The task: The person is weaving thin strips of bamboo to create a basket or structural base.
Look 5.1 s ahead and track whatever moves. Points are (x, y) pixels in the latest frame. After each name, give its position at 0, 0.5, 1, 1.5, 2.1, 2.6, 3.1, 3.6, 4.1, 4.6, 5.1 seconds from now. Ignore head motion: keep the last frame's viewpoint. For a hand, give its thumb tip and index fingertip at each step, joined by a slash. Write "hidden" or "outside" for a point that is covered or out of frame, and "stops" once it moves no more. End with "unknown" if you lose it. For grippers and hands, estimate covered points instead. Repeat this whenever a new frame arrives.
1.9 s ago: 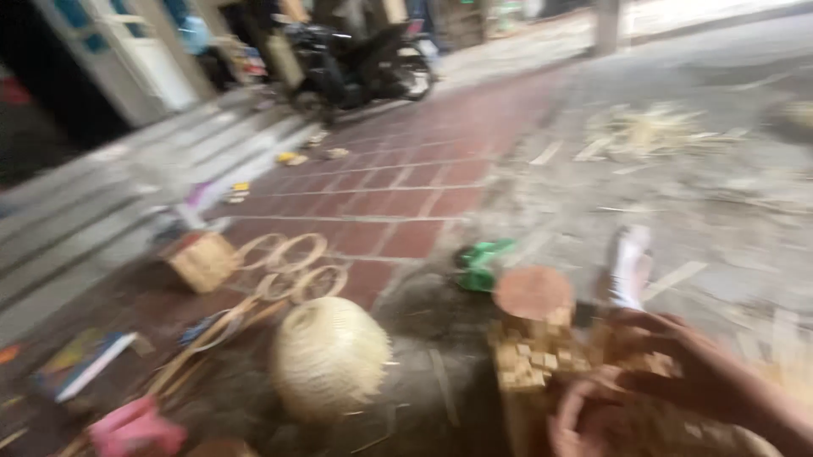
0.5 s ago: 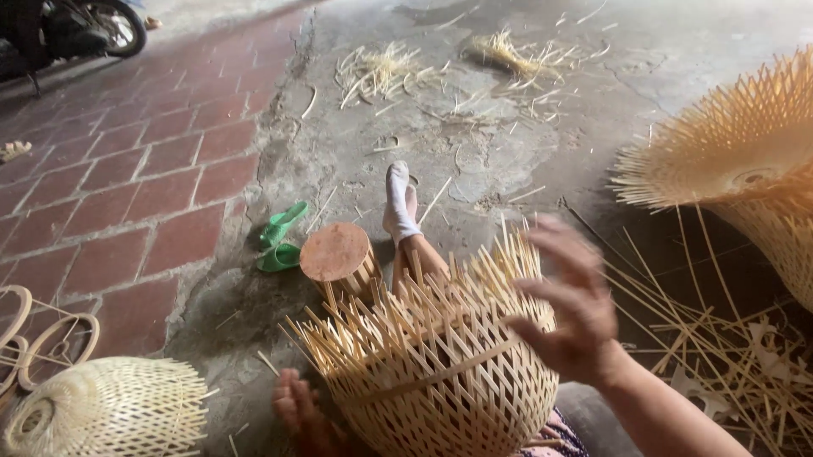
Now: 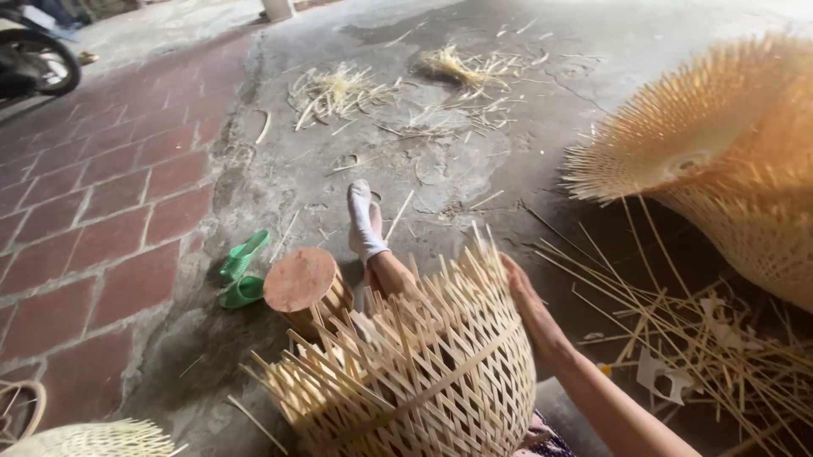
partly woven bamboo basket: (413, 387) (419, 380) (428, 379) (425, 374) (425, 379) (425, 385) (425, 389) (425, 386) (428, 383) stops
right hand: (514, 282)/(502, 255) (467, 294)/(462, 285) (405, 347)/(397, 330) (410, 363)/(401, 348) (408, 349)/(403, 334) (400, 369)/(394, 345) (399, 380)/(383, 350) (397, 368)/(377, 340) (392, 345)/(372, 327) (427, 305)/(416, 295) (417, 319)/(407, 309)

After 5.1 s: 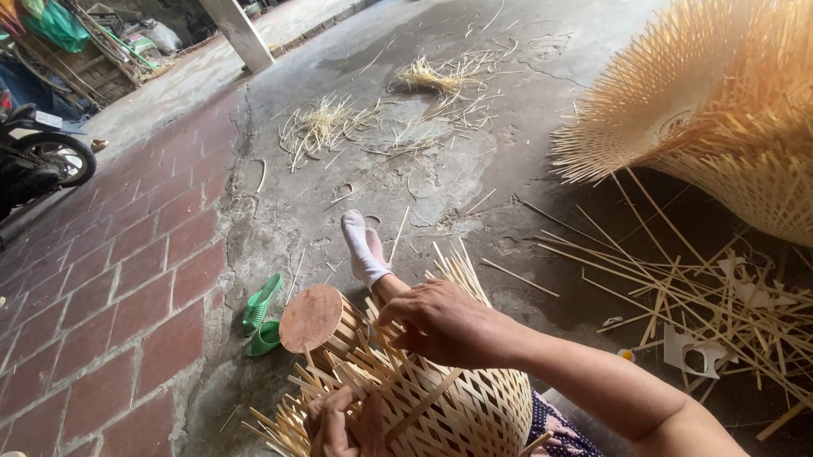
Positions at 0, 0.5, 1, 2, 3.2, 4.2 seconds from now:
partly woven bamboo basket: (414, 396) (415, 396) (417, 395) (418, 400) (409, 407) (401, 415)
left hand: (378, 404)/(353, 386) (389, 406)/(376, 389) (388, 396)/(373, 385) (391, 398)/(380, 407) (374, 406)/(366, 410) (359, 418)/(332, 401)
right hand: (392, 340)/(384, 332) (390, 376)/(380, 358) (392, 375)/(388, 363) (376, 379)/(369, 362) (369, 387)/(356, 362) (350, 399)/(327, 364)

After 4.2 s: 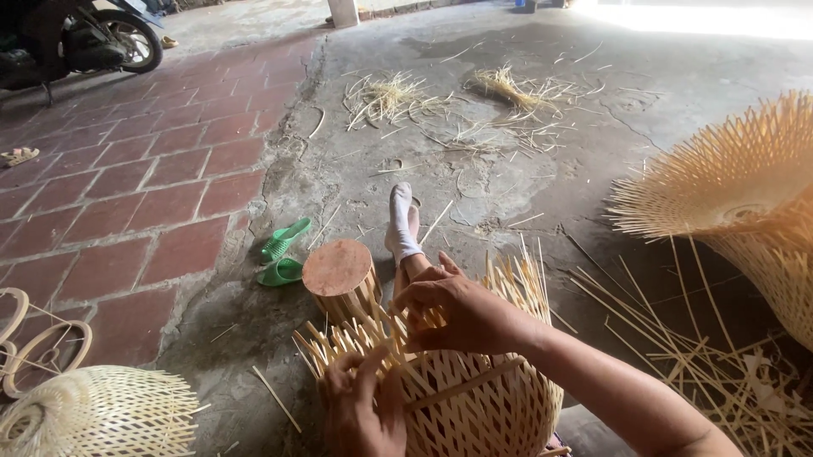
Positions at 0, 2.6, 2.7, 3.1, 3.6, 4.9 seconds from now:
partly woven bamboo basket: (447, 381) hidden (476, 393) (483, 394) (487, 390) (489, 386)
right hand: (409, 349)/(394, 309) (556, 303)/(548, 291) (517, 327)/(505, 302) (466, 361)/(461, 339) (490, 366)/(486, 359) (492, 369)/(484, 358)

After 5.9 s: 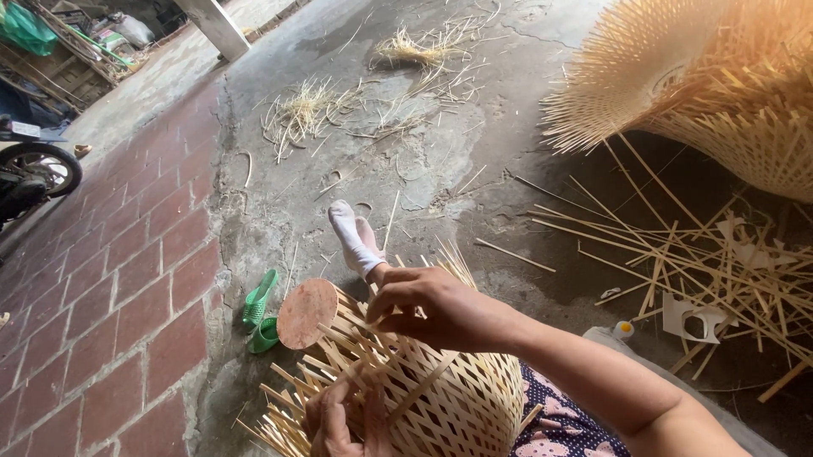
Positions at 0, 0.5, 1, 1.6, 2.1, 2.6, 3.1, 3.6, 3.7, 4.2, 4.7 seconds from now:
partly woven bamboo basket: (404, 387) (405, 384) (406, 385) (407, 390) (406, 391) (402, 389) (405, 389) (399, 402) (399, 403) (399, 408) (390, 410)
left hand: (380, 391)/(366, 371) (375, 393)/(362, 370) (376, 395)/(363, 373) (378, 409)/(366, 386) (385, 398)/(374, 383) (383, 386)/(370, 379) (382, 394)/(369, 383) (361, 407)/(350, 401) (356, 415)/(346, 409) (359, 399)/(340, 382) (356, 410)/(336, 409)
right hand: (379, 331)/(368, 328) (436, 362)/(442, 350) (411, 334)/(399, 331) (382, 343)/(365, 325) (378, 336)/(363, 318) (378, 359)/(370, 344) (379, 373)/(375, 358) (366, 378)/(338, 363) (368, 381)/(352, 367) (368, 386)/(347, 369) (364, 383)/(332, 354)

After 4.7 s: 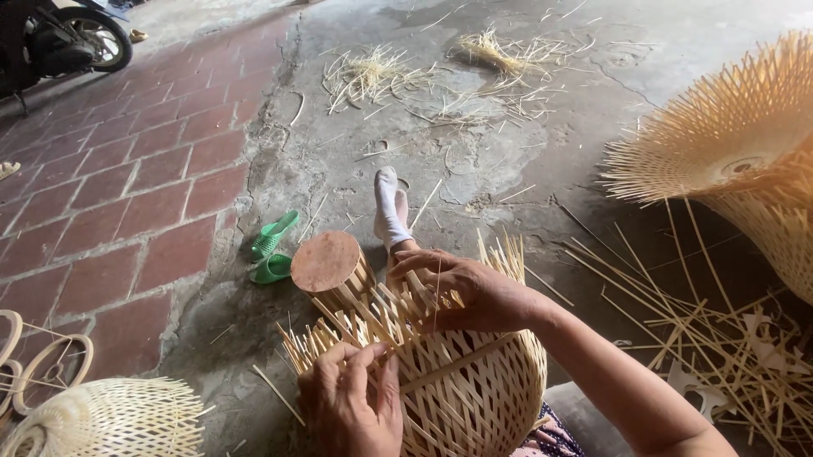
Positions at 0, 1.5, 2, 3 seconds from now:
partly woven bamboo basket: (432, 368) (443, 356) (438, 367) (406, 327)
left hand: (392, 358)/(375, 351) (424, 353)/(407, 347) (397, 346)/(394, 336) (401, 345)/(412, 340)
right hand: (420, 334)/(395, 297) (424, 327)/(409, 307) (420, 336)/(399, 314) (424, 302)/(409, 278)

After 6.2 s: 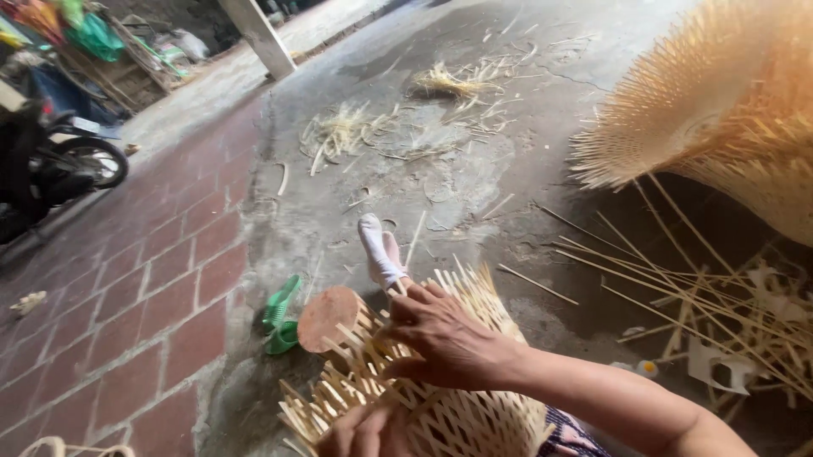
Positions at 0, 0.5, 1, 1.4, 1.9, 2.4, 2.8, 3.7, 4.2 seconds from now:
partly woven bamboo basket: (429, 400) (394, 414) (419, 405) (423, 401) (424, 411) (416, 409) stops
right hand: (388, 375)/(376, 343) (369, 378)/(366, 355) (394, 347)/(378, 333) (376, 367)/(346, 324) (393, 365)/(384, 344) (392, 377)/(402, 368) (389, 383)/(376, 361) (409, 322)/(389, 284) (455, 339)/(453, 337)

